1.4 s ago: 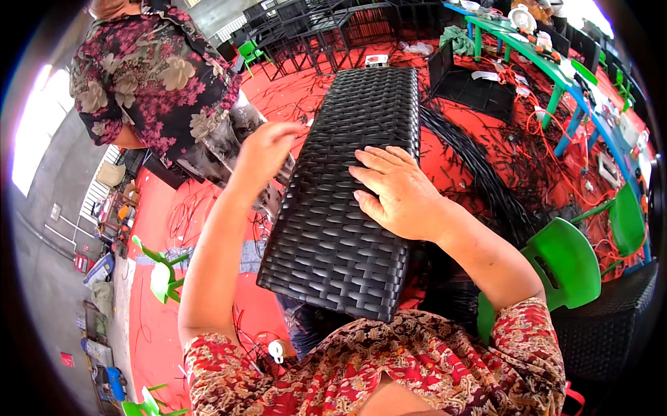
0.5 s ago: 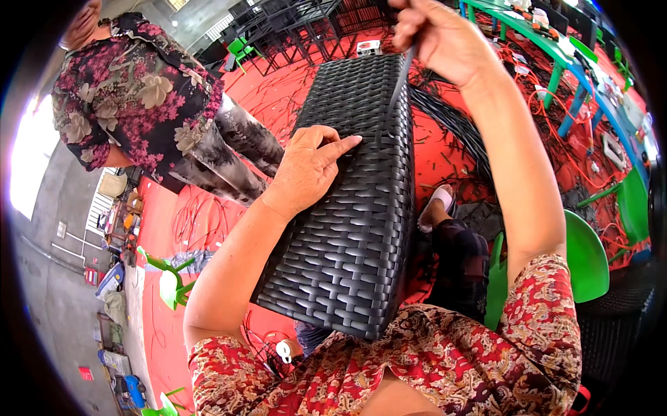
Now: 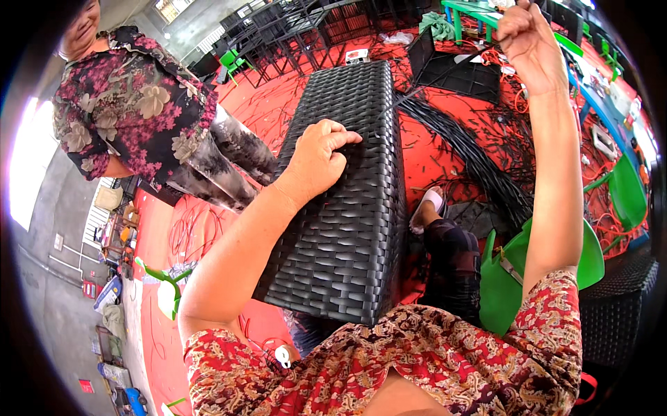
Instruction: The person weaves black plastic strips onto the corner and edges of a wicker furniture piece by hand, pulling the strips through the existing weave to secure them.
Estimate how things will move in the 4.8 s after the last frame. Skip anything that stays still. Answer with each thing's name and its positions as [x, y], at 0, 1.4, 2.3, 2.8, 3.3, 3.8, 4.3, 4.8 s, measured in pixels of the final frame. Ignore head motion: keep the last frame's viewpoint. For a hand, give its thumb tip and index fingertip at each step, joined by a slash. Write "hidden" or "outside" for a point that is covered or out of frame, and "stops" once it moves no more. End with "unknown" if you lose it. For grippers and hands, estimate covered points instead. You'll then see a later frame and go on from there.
black plastic weaving strip: [450, 71] [402, 161] [401, 165] [409, 157] [404, 154] [413, 178] [362, 161] [411, 168]
left hand: [332, 155]/[355, 141] [332, 177]/[353, 152] [321, 165]/[343, 149] [332, 157]/[349, 149] [333, 162]/[350, 149] [332, 162]/[348, 148] [339, 168]/[356, 153] [332, 171]/[353, 151]
right hand: [536, 5]/[529, 8] [368, 132]/[366, 132] [368, 142]/[369, 138] [373, 140]/[374, 136] [376, 138]/[376, 134] [373, 149]/[370, 142] [370, 172]/[376, 163] [375, 137]/[381, 135]

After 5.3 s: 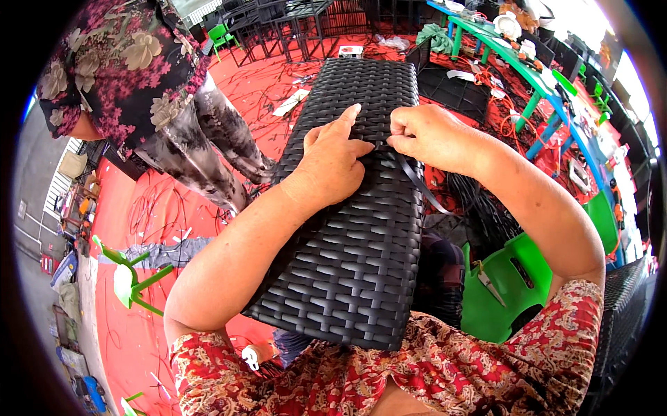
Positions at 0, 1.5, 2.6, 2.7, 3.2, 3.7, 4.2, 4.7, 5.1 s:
black plastic weaving strip: [415, 179] [410, 173] [405, 170] [406, 169] [403, 169] [373, 119] [351, 125] [341, 130] [344, 135]
left hand: [347, 164]/[367, 147] [359, 129]/[357, 126] [361, 130]/[356, 133] [363, 130]/[358, 133] [362, 126]/[362, 126] [347, 93]/[348, 100] [337, 139]/[339, 133] [328, 136]/[327, 138] [312, 148]/[324, 144]
right hand: [394, 143]/[404, 139] [388, 134]/[373, 129] [387, 136]/[369, 130] [386, 136]/[369, 131] [385, 134]/[372, 130] [364, 96]/[363, 98] [353, 105]/[354, 110] [342, 115]/[342, 122] [350, 125]/[353, 129]

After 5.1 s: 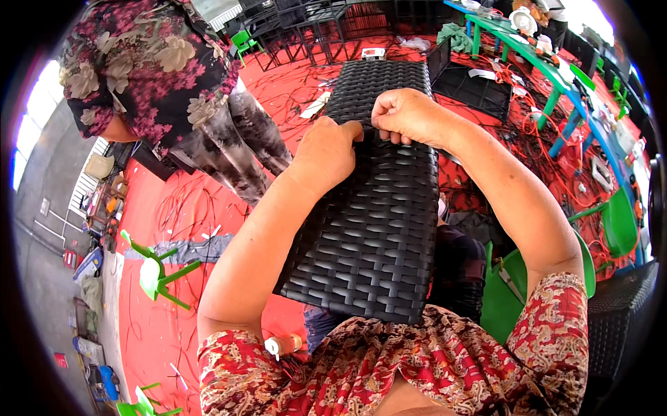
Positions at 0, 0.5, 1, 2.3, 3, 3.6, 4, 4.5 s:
left hand: [340, 144]/[351, 140] [341, 144]/[357, 139] [340, 142]/[357, 137] [345, 126]/[351, 121] [354, 129]/[357, 122] [352, 126]/[353, 123] [350, 126]/[354, 119] [349, 128]/[353, 125]
right hand: [374, 122]/[376, 125] [378, 132]/[379, 134] [374, 128]/[365, 126] [386, 133]/[388, 98] [391, 136]/[384, 100] [394, 132]/[392, 105] [386, 144]/[369, 100] [390, 148]/[367, 100]

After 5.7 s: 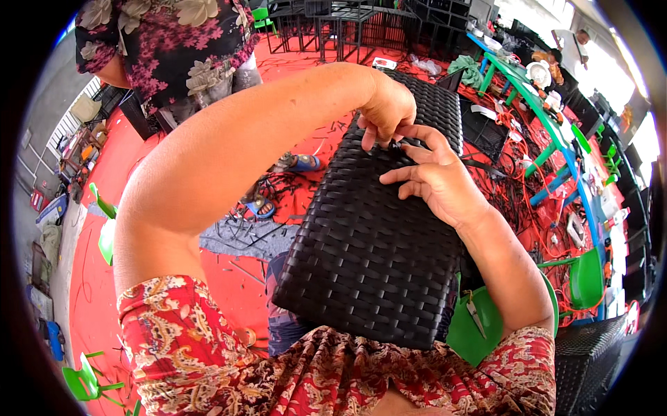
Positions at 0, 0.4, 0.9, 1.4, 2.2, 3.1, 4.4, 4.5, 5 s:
black woven wicker furniture piece: [384, 198] [387, 199] [389, 200] [388, 195] [360, 203] [360, 203] [364, 197] [364, 197] [383, 206]
black plastic weaving strip: [401, 146] [406, 152] [403, 152] [398, 142] [368, 147] [373, 161] [290, 122] [289, 121] [327, 134]
left hand: [382, 145]/[388, 141] [390, 141]/[396, 144] [390, 149]/[393, 148] [385, 135]/[389, 136] [331, 119]/[331, 115] [337, 127]/[343, 122] [214, 110]/[213, 114] [214, 112]/[214, 116] [336, 149]/[340, 139]
right hand: [411, 170]/[402, 131] [413, 172]/[399, 143] [413, 175]/[395, 152] [412, 167]/[397, 141] [481, 171]/[465, 158] [460, 170]/[456, 147] [422, 166]/[419, 161] [423, 162]/[421, 159] [438, 182]/[449, 150]

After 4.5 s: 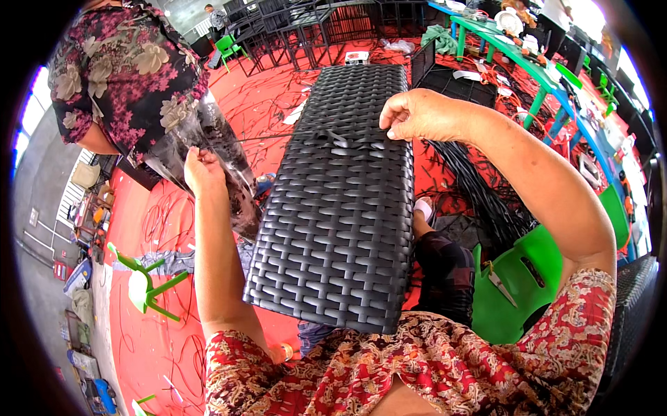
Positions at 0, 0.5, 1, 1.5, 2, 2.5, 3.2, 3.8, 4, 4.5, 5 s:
black woven wicker furniture piece: [342, 187] [361, 191] [404, 204] [372, 205] [375, 198] [380, 196] [382, 200] [367, 204] [359, 215] [360, 214] [370, 206]
black plastic weaving strip: [266, 136] [294, 137] [294, 137] [304, 142] [388, 106] [339, 99] [356, 33] [363, 134] [316, 139] [342, 154] [336, 148]
left hand: [195, 147]/[197, 151] [303, 149]/[311, 139] [344, 180]/[337, 163] [271, 145]/[270, 137] [324, 164]/[325, 151] [337, 173]/[339, 160] [328, 181]/[332, 173] [310, 184]/[315, 169] [305, 191]/[309, 180] [343, 186]/[340, 176] [327, 179]/[325, 173]
right hand: [391, 136]/[390, 134] [408, 151]/[417, 117] [444, 153]/[429, 120] [294, 143]/[291, 138] [378, 25]/[352, 32] [363, 98]/[366, 110] [363, 61]/[349, 65] [357, 133]/[364, 136] [333, 153]/[334, 150] [356, 167]/[353, 159] [351, 162]/[352, 158]

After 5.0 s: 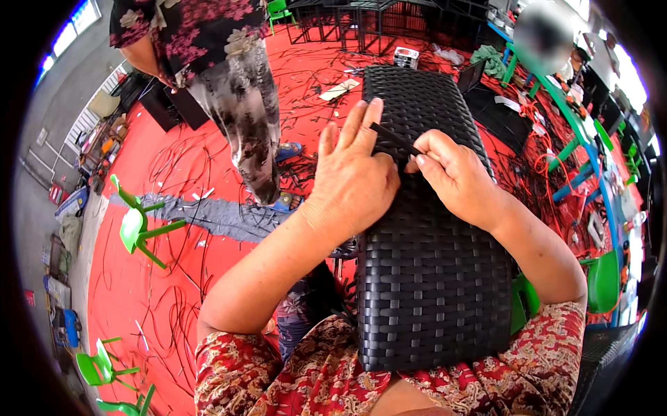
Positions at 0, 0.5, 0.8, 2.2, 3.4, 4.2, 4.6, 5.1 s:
black woven wicker furniture piece: [429, 208] [431, 207] [429, 209] [425, 208] [421, 197] [420, 206] [419, 204] [437, 193]
black plastic weaving strip: [396, 140] [423, 149] [419, 161] [395, 163] [391, 156] [391, 161] [385, 157] [361, 156]
left hand: [388, 169]/[384, 162] [387, 167]/[385, 159] [388, 169]/[388, 158] [385, 170]/[386, 155] [379, 172]/[375, 152] [375, 163]/[378, 154] [373, 164]/[375, 152] [356, 162]/[361, 150]
right hand: [419, 160]/[421, 156] [434, 136]/[440, 143] [440, 149]/[452, 155] [406, 167]/[409, 184] [415, 156]/[440, 170] [404, 177]/[404, 187] [406, 153]/[419, 164] [381, 153]/[400, 170]

